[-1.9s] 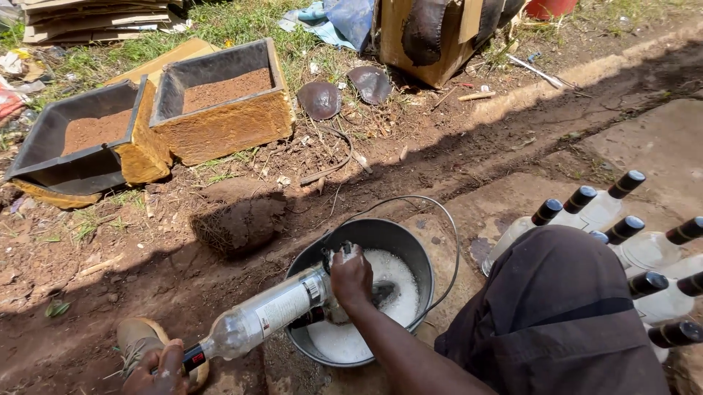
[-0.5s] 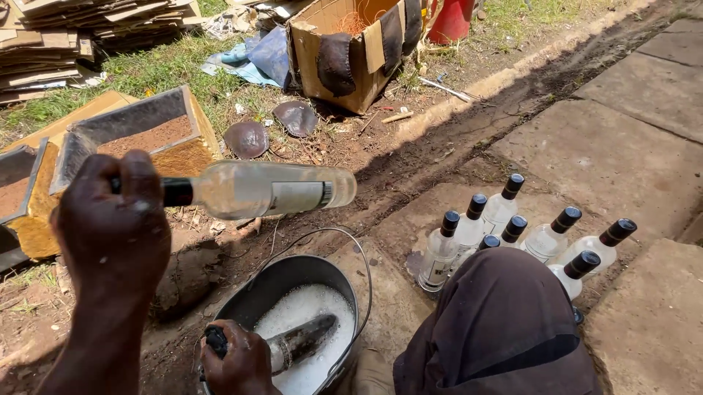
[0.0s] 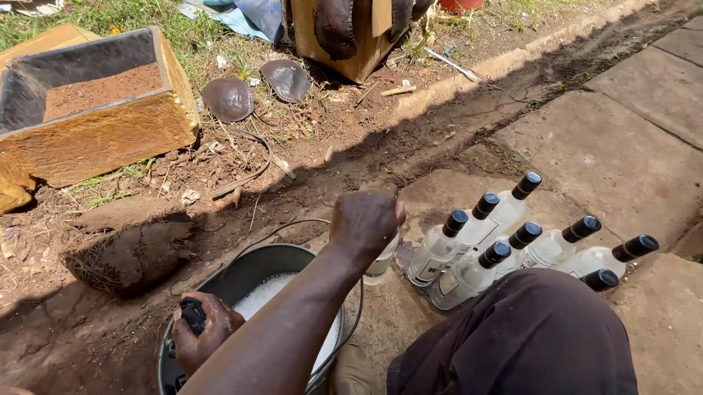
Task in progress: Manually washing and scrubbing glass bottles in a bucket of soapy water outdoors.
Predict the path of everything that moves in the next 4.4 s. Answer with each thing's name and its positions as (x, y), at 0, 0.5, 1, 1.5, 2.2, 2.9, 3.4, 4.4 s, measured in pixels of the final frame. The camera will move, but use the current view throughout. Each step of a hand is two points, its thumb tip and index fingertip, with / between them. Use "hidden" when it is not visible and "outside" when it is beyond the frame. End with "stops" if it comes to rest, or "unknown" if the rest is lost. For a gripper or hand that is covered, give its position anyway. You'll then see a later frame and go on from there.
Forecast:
clear glass bottle with black cap: (379, 259) (408, 283) stops
clear glass bottle with black cap: (268, 341) (268, 341) (268, 341) (269, 333) (255, 335) (264, 332) (260, 341) (274, 327)
dark scrubbing cloth: (189, 332) (199, 315) (269, 271) (298, 278) (234, 336) (260, 309) (246, 346) (294, 296)
left hand: (398, 203)/(388, 215) (431, 260)/(418, 254) (252, 274)/(255, 261) (216, 362)/(207, 364) (226, 378)/(201, 366) (232, 379)/(214, 375) (240, 368)/(218, 367) (218, 343)/(212, 345)

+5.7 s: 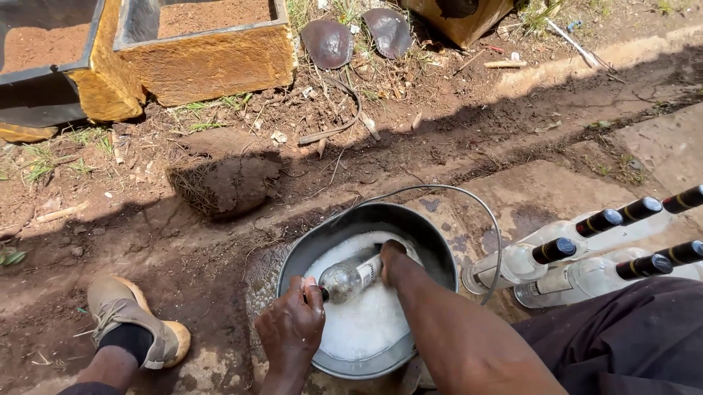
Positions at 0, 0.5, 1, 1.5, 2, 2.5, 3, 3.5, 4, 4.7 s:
clear glass bottle with black cap: (351, 276) (342, 282) (335, 282) (348, 297) (351, 291) (351, 300) (355, 292) (362, 293) (342, 293) (355, 276)
dark scrubbing cloth: (383, 251) (350, 265) (338, 288) (347, 285) (338, 255) (376, 278) (351, 294) (416, 254) (348, 285) (382, 250)
left hand: (309, 281)/(305, 290) (308, 276)/(309, 288) (306, 279)/(303, 259) (308, 277)/(304, 264) (308, 276)/(309, 273) (309, 276)/(310, 280) (309, 279)/(307, 279) (311, 276)/(309, 279) (331, 312)/(326, 280) (331, 280)/(318, 290)
right hand: (388, 255)/(385, 254) (336, 309)/(335, 264) (332, 299)/(332, 287) (353, 293)/(324, 285) (336, 254)/(339, 256) (375, 277)/(369, 279) (362, 291)/(368, 280) (377, 264)/(382, 271) (363, 279)/(362, 265) (387, 261)/(387, 263)

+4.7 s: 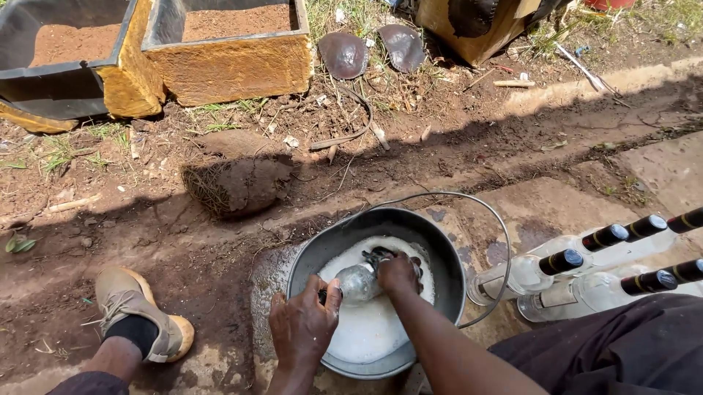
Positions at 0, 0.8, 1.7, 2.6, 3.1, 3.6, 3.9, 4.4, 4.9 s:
clear glass bottle with black cap: (358, 283) (348, 273) (361, 277) (356, 280) (366, 278) (348, 298) (355, 301) (357, 300) (362, 294)
dark scrubbing cloth: (383, 260) (341, 280) (335, 294) (353, 280) (342, 288) (344, 316) (348, 305) (348, 264) (339, 275)
left hand: (335, 286)/(321, 296) (321, 285)/(315, 296) (318, 283)/(315, 290) (320, 279)/(323, 283) (319, 280)/(324, 287) (328, 281)/(327, 293) (323, 281)/(325, 292) stops
right hand: (388, 271)/(388, 273) (341, 269)/(380, 278) (338, 273)/(306, 291) (359, 291)/(353, 250) (340, 302)/(331, 267) (346, 331)/(333, 291) (346, 325)/(334, 276) (359, 269)/(362, 267) (346, 276)/(350, 282)

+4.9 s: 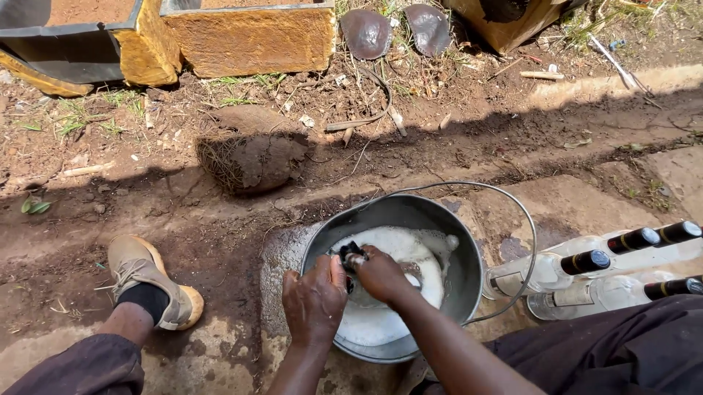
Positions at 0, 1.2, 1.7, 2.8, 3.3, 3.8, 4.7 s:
clear glass bottle with black cap: (376, 278) (346, 259) (351, 256) (334, 259) (341, 256) (351, 259) (355, 253)
dark scrubbing cloth: (351, 258) (340, 292) (326, 310) (346, 248) (356, 235) (336, 294) (335, 289)
left hand: (334, 261)/(335, 270) (308, 265)/(282, 259) (314, 252)/(304, 258) (325, 266)/(295, 288) (322, 259)/(298, 268) (308, 256)/(300, 259) (310, 248)/(303, 255)
right hand: (359, 259)/(362, 265) (348, 304)/(342, 295) (320, 321)/(339, 319) (354, 247)/(365, 234) (358, 234)/(365, 234) (353, 296)/(355, 299) (341, 297)/(345, 303)

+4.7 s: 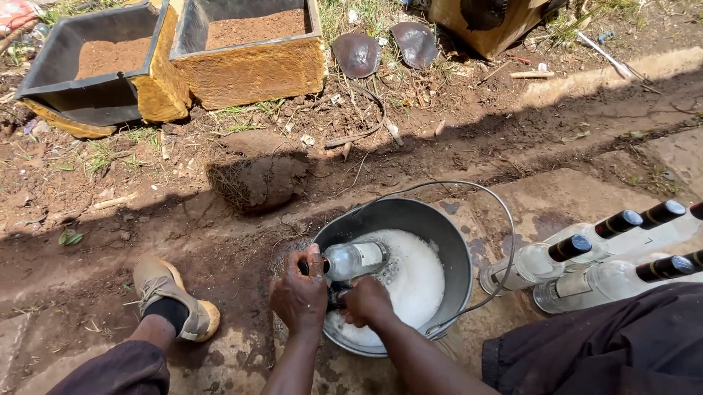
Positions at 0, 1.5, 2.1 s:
dark scrubbing cloth: (338, 295) (349, 277) (371, 245)
right hand: (344, 302)/(348, 308) (363, 258)/(374, 241) (377, 233)/(380, 248)

